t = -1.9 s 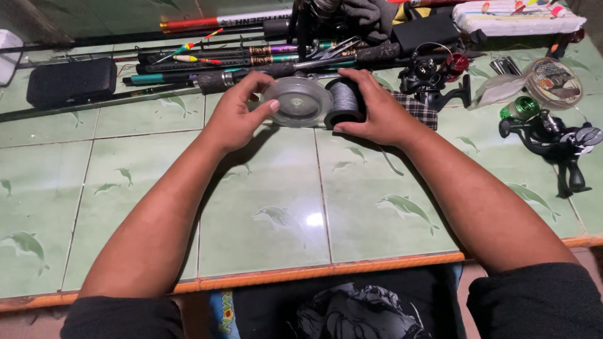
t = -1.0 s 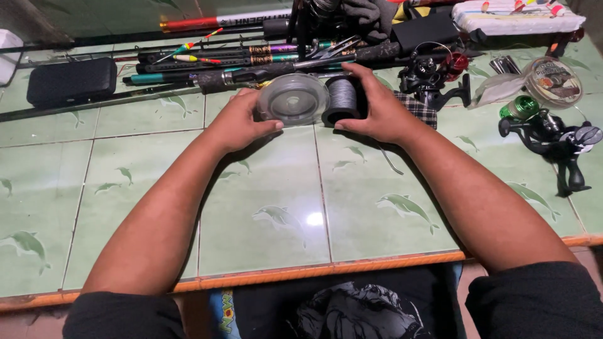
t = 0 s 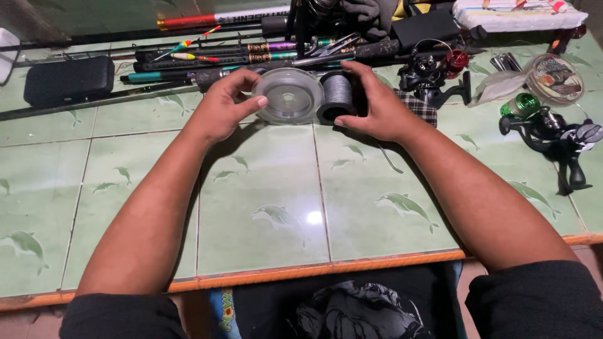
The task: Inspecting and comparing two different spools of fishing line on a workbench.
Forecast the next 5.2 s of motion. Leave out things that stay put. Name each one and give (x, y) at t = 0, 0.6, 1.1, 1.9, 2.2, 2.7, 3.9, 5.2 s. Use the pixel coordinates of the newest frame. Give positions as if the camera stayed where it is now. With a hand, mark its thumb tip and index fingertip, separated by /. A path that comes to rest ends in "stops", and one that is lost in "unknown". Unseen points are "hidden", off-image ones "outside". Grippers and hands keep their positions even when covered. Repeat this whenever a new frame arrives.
left hand: (266, 99)/(261, 92) (277, 125)/(280, 103) (273, 113)/(268, 102) (280, 123)/(283, 95) (270, 109)/(264, 98) (275, 107)/(272, 89) (272, 110)/(268, 98) (282, 127)/(283, 90)

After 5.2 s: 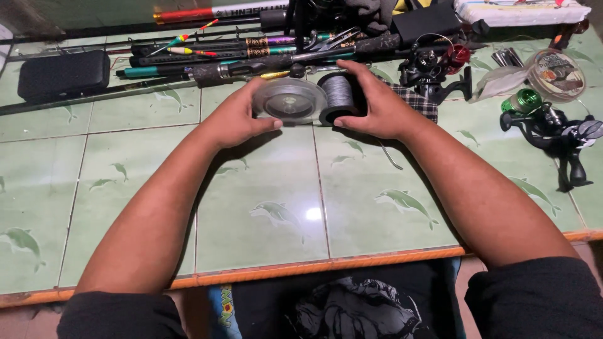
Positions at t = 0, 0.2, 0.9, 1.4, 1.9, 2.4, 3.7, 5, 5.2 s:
clear plastic fishing line spool: (289, 101) (289, 99) (291, 100) (284, 94) (286, 94) (287, 97) (283, 88) (288, 94) (290, 94)
left hand: (281, 123)/(282, 85) (268, 95)/(265, 78) (276, 120)/(276, 91) (267, 117)/(270, 96) (263, 102)/(259, 89) (266, 98)/(266, 82) (261, 89)/(261, 71) (270, 106)/(269, 74) (262, 93)/(264, 80)

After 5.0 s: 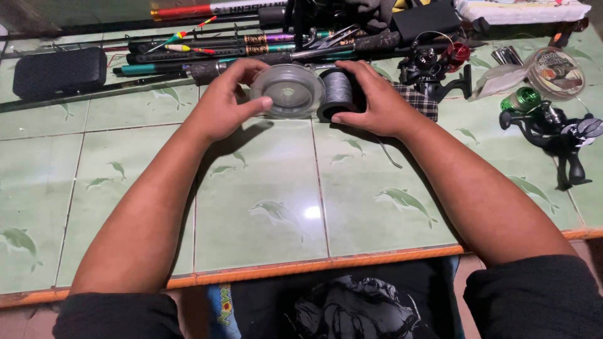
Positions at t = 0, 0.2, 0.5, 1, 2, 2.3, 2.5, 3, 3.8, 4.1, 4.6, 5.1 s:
clear plastic fishing line spool: (287, 90) (289, 91) (282, 96) (285, 93) (290, 90) (290, 91) (289, 92) (290, 88) (263, 91) (260, 97) (258, 86) (284, 85)
black spool of gray braided line: (338, 93) (338, 93) (335, 92) (337, 92) (340, 92) (341, 92) (341, 91) (342, 93) (357, 70) (356, 71) (353, 78) (344, 90)
left hand: (269, 102)/(268, 71) (261, 90)/(263, 77) (263, 118)/(272, 92) (262, 99)/(260, 87) (267, 112)/(272, 95) (264, 95)/(263, 82) (271, 117)/(276, 89) (265, 96)/(264, 84) (251, 78)/(264, 58) (249, 79)/(265, 63) (243, 70)/(253, 54) (255, 93)/(250, 78)
right hand: (334, 119)/(336, 64) (335, 119)/(337, 63) (333, 119)/(337, 63) (334, 118)/(336, 62) (335, 117)/(335, 59) (335, 116)/(337, 63) (335, 118)/(342, 58) (334, 117)/(335, 63) (347, 85)/(363, 43) (346, 87)/(362, 45) (345, 93)/(357, 49) (338, 113)/(342, 61)

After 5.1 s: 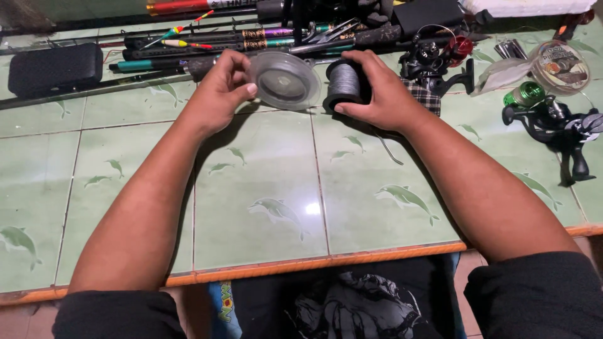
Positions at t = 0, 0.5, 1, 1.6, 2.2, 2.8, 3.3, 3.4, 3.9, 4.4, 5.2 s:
left hand: (254, 88)/(249, 73) (273, 97)/(274, 63) (269, 103)/(266, 90) (267, 95)/(260, 80) (264, 92)/(266, 72) (273, 112)/(272, 89) (262, 96)/(254, 84) (264, 98)/(255, 85) (275, 112)/(277, 82) (259, 89)/(256, 75) (273, 106)/(271, 75)

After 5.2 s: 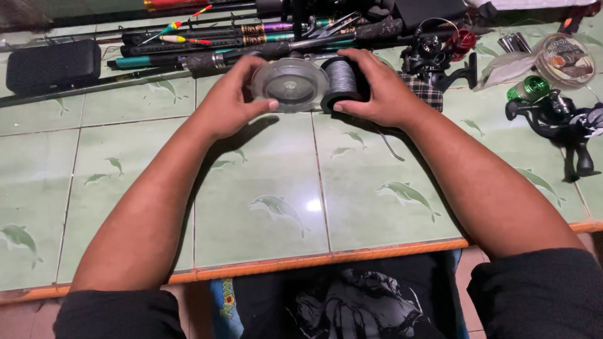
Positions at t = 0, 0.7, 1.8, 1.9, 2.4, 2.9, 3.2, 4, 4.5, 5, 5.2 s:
clear plastic fishing line spool: (290, 84) (293, 81) (295, 81) (295, 81) (294, 80) (290, 78) (289, 78) (277, 79) (287, 77) (286, 82) (288, 83)
left hand: (273, 102)/(270, 72) (266, 89)/(264, 77) (267, 94)/(262, 81) (270, 99)/(263, 89) (267, 91)/(260, 79) (264, 90)/(257, 81) (271, 106)/(274, 84) (251, 74)/(252, 56) (266, 97)/(262, 84) (267, 88)/(269, 72) (270, 102)/(256, 94)
right hand: (337, 107)/(339, 53) (335, 108)/(344, 45) (336, 108)/(346, 43) (335, 110)/(345, 42) (335, 108)/(348, 41) (334, 111)/(343, 44) (335, 111)/(345, 42) (335, 108)/(337, 50) stops

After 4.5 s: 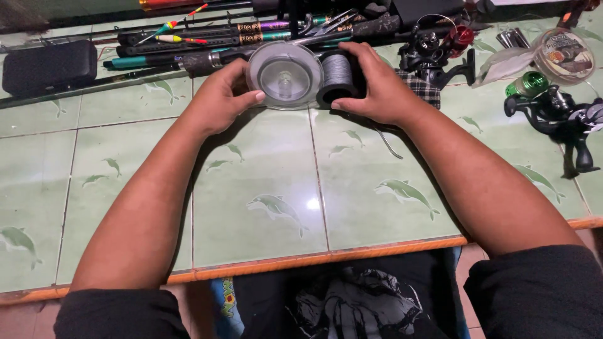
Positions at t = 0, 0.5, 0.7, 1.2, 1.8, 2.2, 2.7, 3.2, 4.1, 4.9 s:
clear plastic fishing line spool: (285, 74) (283, 80) (286, 81) (287, 77) (287, 79) (284, 77) (288, 82) (287, 81) (284, 87) (283, 87)
left hand: (264, 95)/(260, 82) (265, 86)/(267, 70) (268, 100)/(253, 92) (263, 98)/(257, 81) (271, 100)/(266, 72) (262, 93)/(257, 80) (267, 84)/(265, 72) (273, 106)/(274, 75) (276, 115)/(277, 72) (268, 97)/(263, 72)

